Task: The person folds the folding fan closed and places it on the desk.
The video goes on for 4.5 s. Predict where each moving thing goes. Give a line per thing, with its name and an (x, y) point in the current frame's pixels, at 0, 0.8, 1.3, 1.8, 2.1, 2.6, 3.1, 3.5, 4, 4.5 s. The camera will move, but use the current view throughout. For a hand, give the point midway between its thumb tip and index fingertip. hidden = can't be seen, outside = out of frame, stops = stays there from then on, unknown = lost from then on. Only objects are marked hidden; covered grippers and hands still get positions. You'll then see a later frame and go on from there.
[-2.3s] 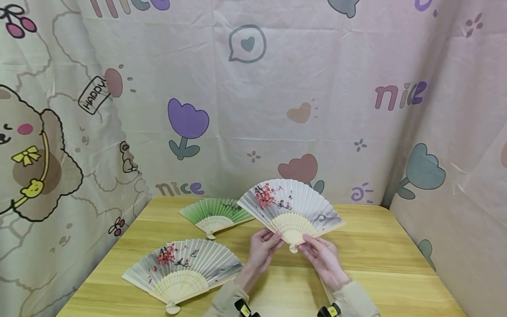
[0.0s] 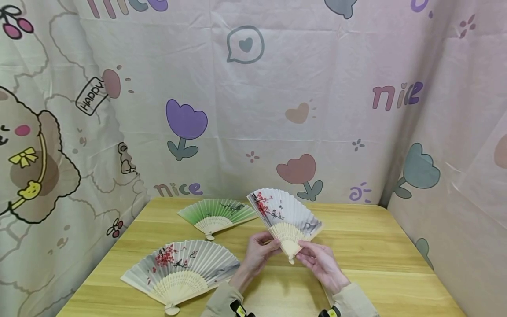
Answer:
white folding fan with red blossoms: (286, 221) (289, 220) (284, 222) (288, 221) (289, 224) (286, 228) (287, 231) (286, 232) (286, 235) (286, 238)
left hand: (276, 241) (277, 241) (275, 240) (277, 240) (275, 236) (269, 233) stops
right hand: (296, 246) (296, 246) (293, 247) (293, 247) (294, 249) (291, 251) (290, 254) (290, 256) (288, 258) (288, 261)

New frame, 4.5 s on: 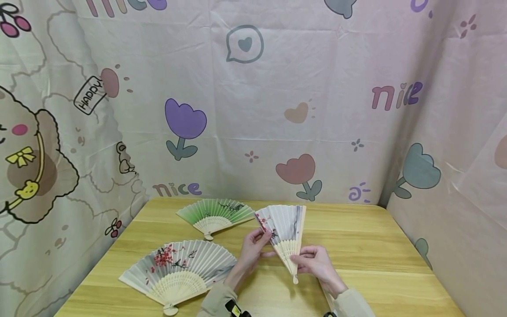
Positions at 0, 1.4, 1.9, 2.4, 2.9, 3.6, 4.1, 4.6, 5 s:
white folding fan with red blossoms: (285, 238) (284, 241) (284, 241) (280, 244) (279, 246) (278, 248) stops
right hand: (287, 261) (286, 265) (285, 263) (283, 264) (283, 268) (282, 276) stops

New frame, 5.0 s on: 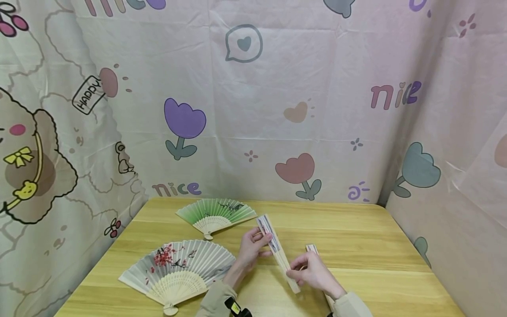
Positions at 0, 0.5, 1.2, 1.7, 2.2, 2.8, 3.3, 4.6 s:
white folding fan with red blossoms: (279, 251) (281, 258) (290, 266) (296, 270) (297, 275) (299, 277) (300, 278) (300, 274)
left hand: (267, 235) (272, 238) (278, 237) (286, 241) (288, 248) (289, 251) (290, 251) (182, 242)
right hand: (282, 277) (284, 281) (293, 287) (297, 292) (299, 296) (301, 297) (303, 296) (240, 269)

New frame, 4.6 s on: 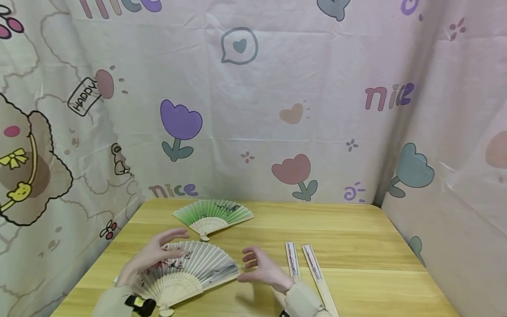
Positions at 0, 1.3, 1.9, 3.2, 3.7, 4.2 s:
grey-white folding fan with red blossoms: (177, 273) (178, 274) (177, 274) (179, 265) (187, 249) (195, 240)
left hand: (178, 244) (136, 273) (134, 274) (124, 262) (120, 251) (132, 245)
right hand: (236, 269) (228, 277) (227, 277) (229, 270) (241, 254) (252, 246)

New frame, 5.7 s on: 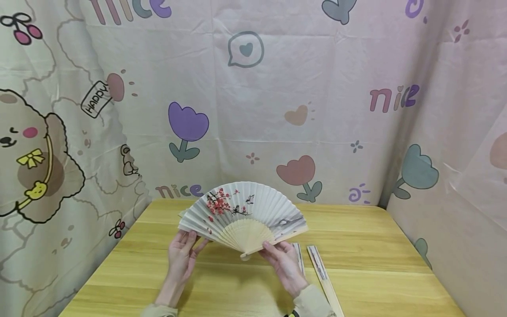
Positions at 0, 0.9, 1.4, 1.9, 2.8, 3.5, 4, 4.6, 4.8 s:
grey-white folding fan with red blossoms: (244, 219) (254, 219) (255, 220) (256, 223) (256, 227) (256, 230) (257, 233) stops
left hand: (186, 229) (217, 232) (227, 235) (232, 237) (234, 241) (236, 245) (239, 246) stops
right hand: (259, 244) (260, 245) (259, 247) (256, 249) (255, 252) (253, 256) (254, 254) (256, 256) (257, 258)

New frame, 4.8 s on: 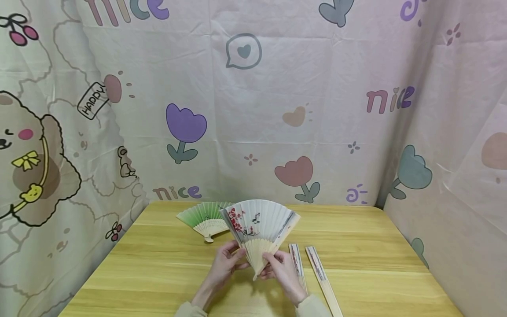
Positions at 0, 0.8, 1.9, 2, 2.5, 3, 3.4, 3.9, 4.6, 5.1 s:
grey-white folding fan with red blossoms: (258, 236) (255, 238) (251, 240) (251, 240) (249, 244) (247, 246) (248, 248) (248, 249) (248, 252) (250, 254)
left hand: (242, 248) (241, 251) (242, 248) (241, 247) (235, 242) (235, 240) (235, 240) (236, 241) (238, 243) (240, 243)
right hand: (256, 259) (248, 274) (249, 277) (250, 278) (250, 285) (250, 287) (250, 289) (250, 290) (250, 288) (252, 292)

